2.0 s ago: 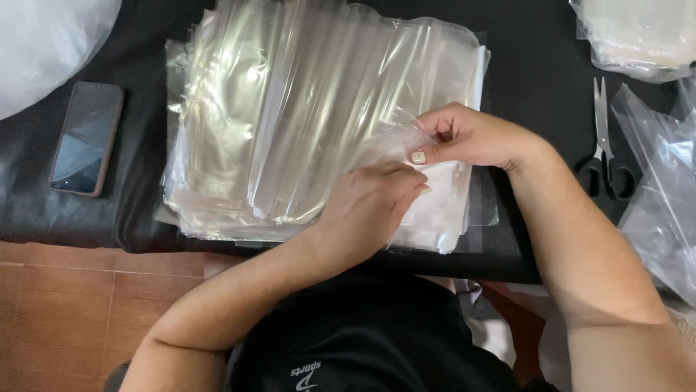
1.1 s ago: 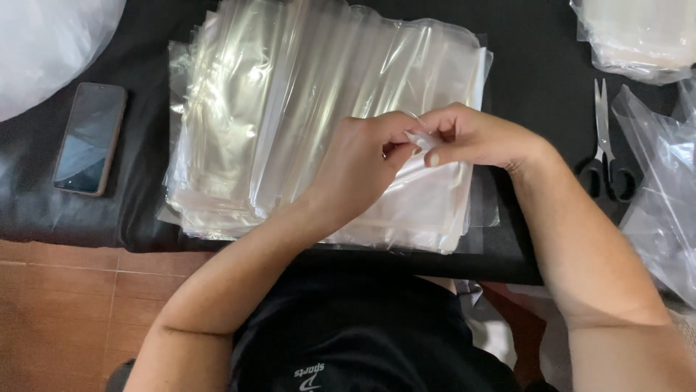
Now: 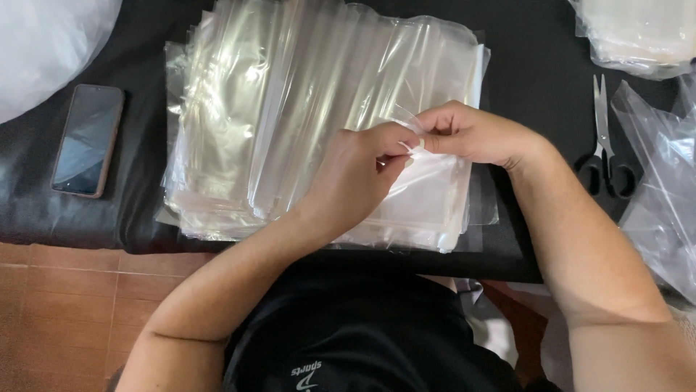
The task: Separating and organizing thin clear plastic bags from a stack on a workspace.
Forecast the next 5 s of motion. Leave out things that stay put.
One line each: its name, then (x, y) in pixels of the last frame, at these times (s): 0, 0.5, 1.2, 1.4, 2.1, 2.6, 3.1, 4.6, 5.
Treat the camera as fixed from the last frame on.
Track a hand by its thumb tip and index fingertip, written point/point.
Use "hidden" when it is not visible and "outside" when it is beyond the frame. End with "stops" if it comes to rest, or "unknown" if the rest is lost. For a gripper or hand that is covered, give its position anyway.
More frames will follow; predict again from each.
left hand: (404, 156)/(412, 142) (405, 146)/(410, 131) (412, 168)/(408, 131) (424, 201)/(416, 159) (408, 190)/(410, 168) (401, 155)/(403, 132) (399, 205)/(431, 190) (409, 170)/(409, 158) (399, 146)/(405, 133)
right hand: (403, 144)/(401, 155) (423, 128)/(423, 147) (395, 142)/(404, 160) (403, 137)/(403, 152) (405, 141)/(395, 151) (402, 159)/(408, 159) (410, 160)/(399, 155) (419, 130)/(422, 144) (403, 152)/(410, 159)

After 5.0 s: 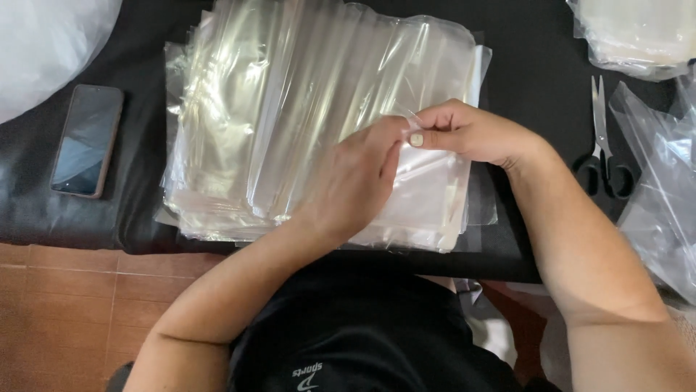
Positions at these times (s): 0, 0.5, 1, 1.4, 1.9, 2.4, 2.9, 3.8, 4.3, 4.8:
left hand: (398, 146)/(404, 134) (405, 196)/(426, 192) (409, 147)/(411, 128) (422, 221)/(426, 218) (407, 167)/(414, 158) (403, 148)/(405, 136) (424, 189)/(425, 188) (410, 169)/(410, 171) (396, 172)/(411, 166) (408, 201)/(425, 197)
right hand: (403, 153)/(409, 159) (402, 143)/(401, 153) (409, 172)/(407, 158) (410, 162)/(402, 158) (400, 151)/(405, 157) (401, 165)/(393, 155) (407, 158)/(406, 157) (405, 144)/(405, 153) (406, 156)/(402, 154) (408, 159)/(395, 154)

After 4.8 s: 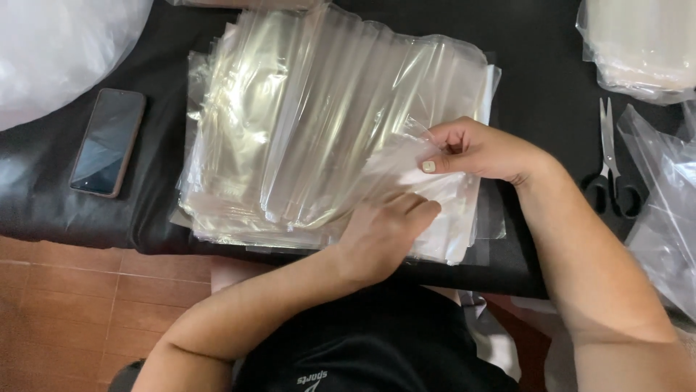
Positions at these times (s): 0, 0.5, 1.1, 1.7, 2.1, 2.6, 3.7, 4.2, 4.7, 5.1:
left hand: (417, 213)/(434, 209) (415, 159)/(420, 142) (425, 204)/(426, 210) (435, 199)/(435, 200) (411, 217)/(430, 212) (418, 178)/(433, 176) (418, 175)/(423, 164) (435, 208)/(445, 209) (420, 193)/(424, 199) (418, 156)/(419, 146)
right hand: (419, 171)/(406, 166) (417, 179)/(412, 171) (414, 165)/(420, 171) (418, 173)/(419, 171) (419, 172)/(409, 168) (409, 184)/(432, 180) (412, 157)/(407, 169) (415, 174)/(420, 173) (413, 177)/(421, 175) (414, 164)/(426, 171)

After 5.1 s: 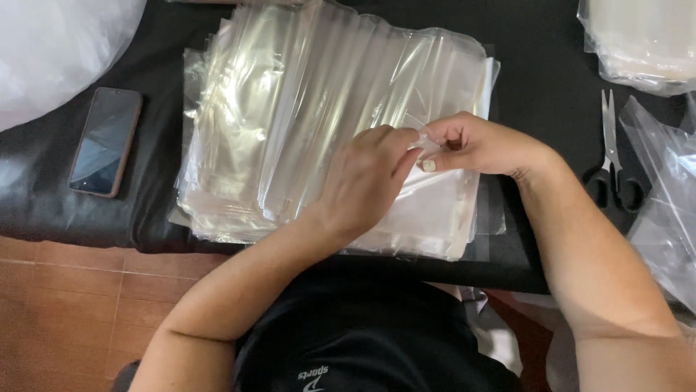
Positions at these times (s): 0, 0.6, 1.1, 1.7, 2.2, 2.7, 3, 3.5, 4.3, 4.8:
left hand: (414, 150)/(415, 140) (424, 192)/(425, 196) (427, 198)/(439, 195) (418, 177)/(424, 175) (418, 162)/(424, 148) (418, 198)/(428, 200) (417, 172)/(422, 157) (421, 181)/(415, 155) (435, 209)/(435, 210) (422, 206)/(425, 196)
right hand: (411, 158)/(423, 165) (412, 163)/(419, 167) (409, 169)/(426, 168) (420, 152)/(431, 161) (414, 173)/(413, 168) (415, 170)/(415, 169) (429, 175)/(403, 158) (417, 157)/(400, 154) (417, 161)/(415, 166) (412, 157)/(403, 163)

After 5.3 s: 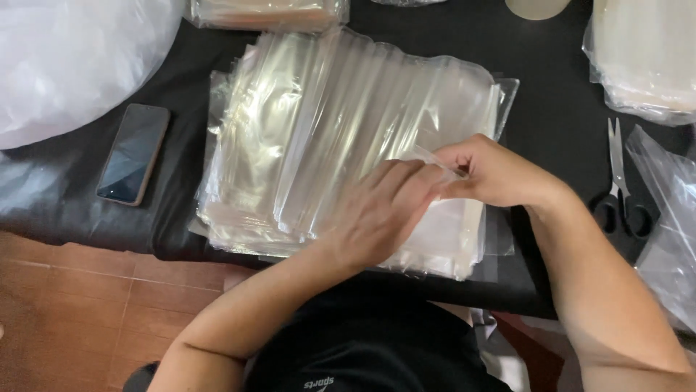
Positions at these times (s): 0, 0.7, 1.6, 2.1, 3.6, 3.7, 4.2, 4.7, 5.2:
bundle of clear plastic bags: (385, 147) (391, 156) (371, 140) (363, 144) (375, 147) (376, 140) (382, 141) (464, 107) (328, 133)
left hand: (435, 194)/(445, 167) (382, 240)/(393, 194) (376, 228)/(388, 207) (362, 209)/(363, 198) (369, 215)/(397, 189) (377, 210)/(417, 194) (402, 240)/(405, 187) (359, 204)/(356, 174) (242, 58)/(303, 88)
right hand: (423, 201)/(449, 192) (466, 202)/(427, 207) (514, 123)/(490, 105) (514, 117)/(491, 110) (454, 101)/(432, 135) (472, 90)/(428, 139) (443, 146)/(436, 149) (500, 83)/(502, 114) (300, 102)/(324, 118)

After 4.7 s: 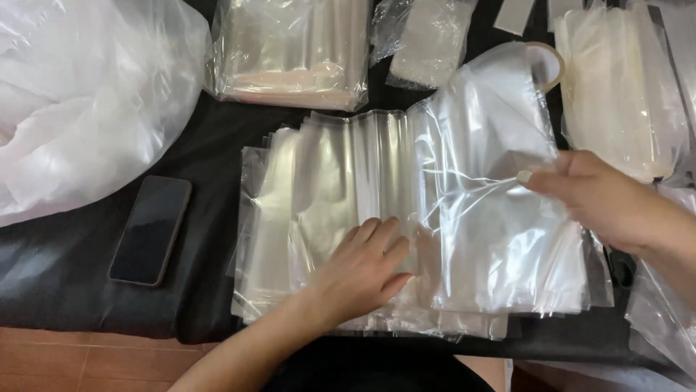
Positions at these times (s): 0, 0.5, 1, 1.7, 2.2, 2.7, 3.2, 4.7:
bundle of clear plastic bags: (495, 191) (375, 214) (345, 223) (351, 219) (344, 224) (341, 219) (346, 224) (432, 235)
left hand: (408, 278)/(401, 249) (306, 156)/(347, 171) (298, 184)/(310, 193) (303, 206)/(283, 177) (321, 218)/(304, 190) (308, 208)/(292, 193) (304, 211)/(295, 191) (380, 226)/(402, 229)
right hand: (529, 176)/(528, 198) (351, 188)/(367, 198) (251, 249)/(295, 204) (427, 186)/(431, 167) (397, 197)/(397, 189) (382, 217)/(395, 210) (385, 220)/(396, 211) (470, 213)/(455, 204)

